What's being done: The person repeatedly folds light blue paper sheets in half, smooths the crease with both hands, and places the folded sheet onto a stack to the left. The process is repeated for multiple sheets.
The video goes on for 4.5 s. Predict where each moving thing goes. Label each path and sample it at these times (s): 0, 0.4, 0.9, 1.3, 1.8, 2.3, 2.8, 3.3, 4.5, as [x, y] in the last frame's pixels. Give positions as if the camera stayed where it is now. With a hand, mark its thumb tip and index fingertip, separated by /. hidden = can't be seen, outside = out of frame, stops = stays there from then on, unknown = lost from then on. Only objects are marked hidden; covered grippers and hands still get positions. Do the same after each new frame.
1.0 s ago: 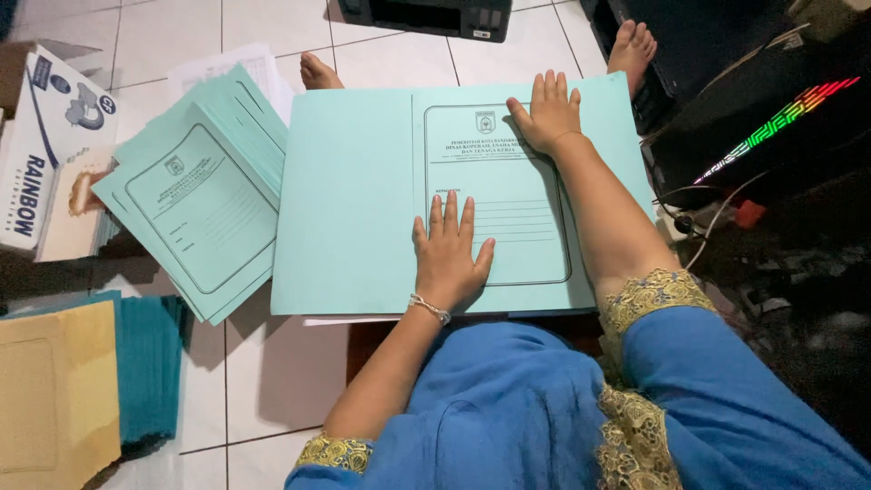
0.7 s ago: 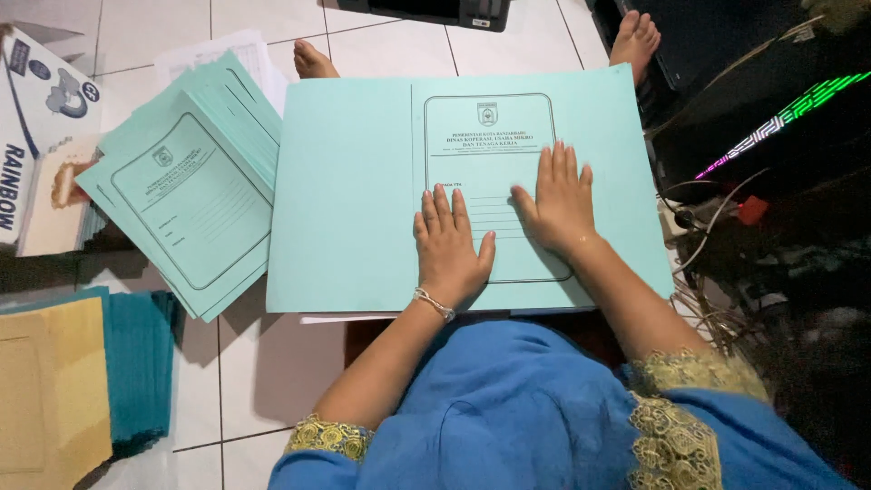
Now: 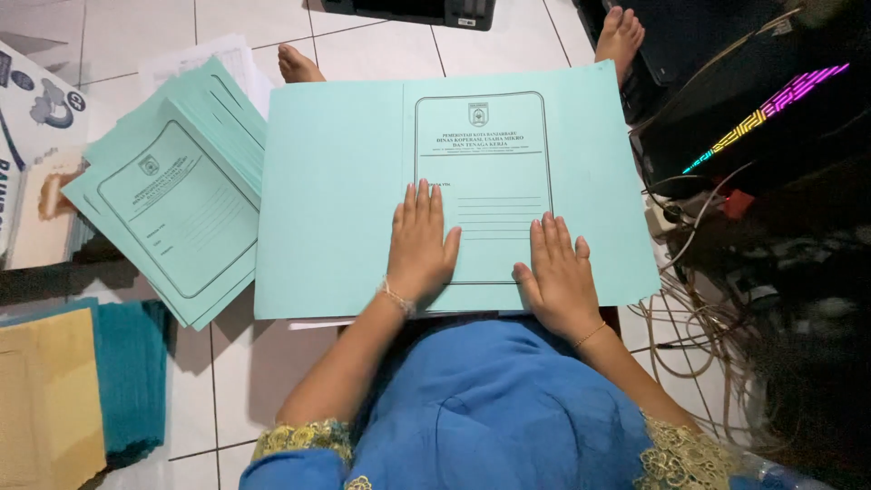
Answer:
left hand: [458, 230]/[436, 190] [454, 259]/[434, 219] [456, 257]/[431, 217] [478, 223]/[444, 185] [466, 226]/[443, 189] [482, 279]/[441, 233] [484, 281]/[440, 234] [463, 124]/[429, 93] [464, 261]/[439, 218]
right hand: [516, 266]/[534, 223] [501, 263]/[525, 223] [513, 105]/[538, 77] [522, 278]/[537, 235] [522, 276]/[537, 233] [509, 253]/[542, 209] [493, 139]/[525, 105] [517, 279]/[539, 232] [508, 113]/[526, 83]

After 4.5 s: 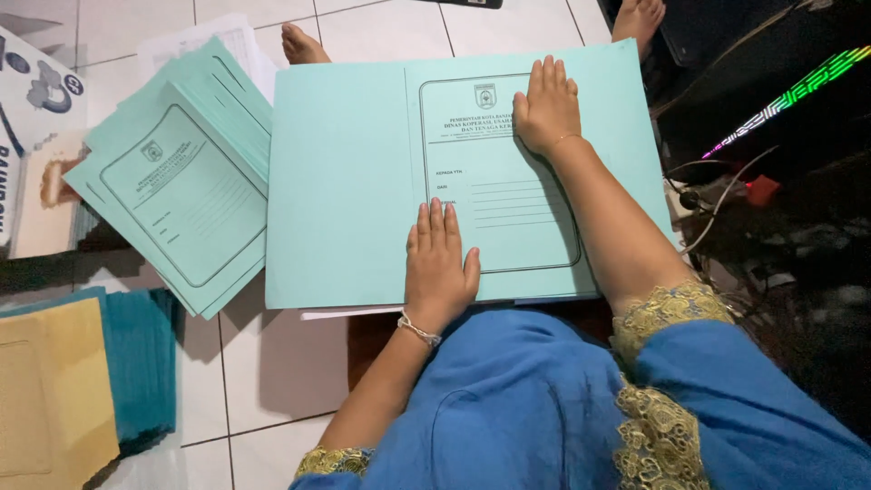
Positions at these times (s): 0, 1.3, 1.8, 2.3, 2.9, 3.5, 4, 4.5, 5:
folded light blue printed folder: [497, 176] [497, 176] [492, 170] [284, 195] [178, 195] [179, 186] stops
stack of large light blue sheets: [465, 177] [465, 177] [465, 177] [465, 177] [465, 177] [449, 168] [464, 174] [461, 178] [464, 167]
left hand: [476, 250]/[450, 206] [468, 246]/[441, 208] [430, 284]/[413, 281] [254, 330]/[247, 328] [187, 287]/[176, 301] [266, 237]/[274, 249] [286, 236]/[284, 238] [292, 237]/[289, 236] [296, 240]/[284, 242]
right hand: [520, 94]/[539, 61] [547, 237]/[564, 198] [585, 269]/[597, 253] [388, 243]/[386, 209] [249, 240]/[248, 198] [667, 211]/[670, 194] [676, 252]/[668, 237] [729, 165]/[672, 181] [608, 150]/[617, 148]

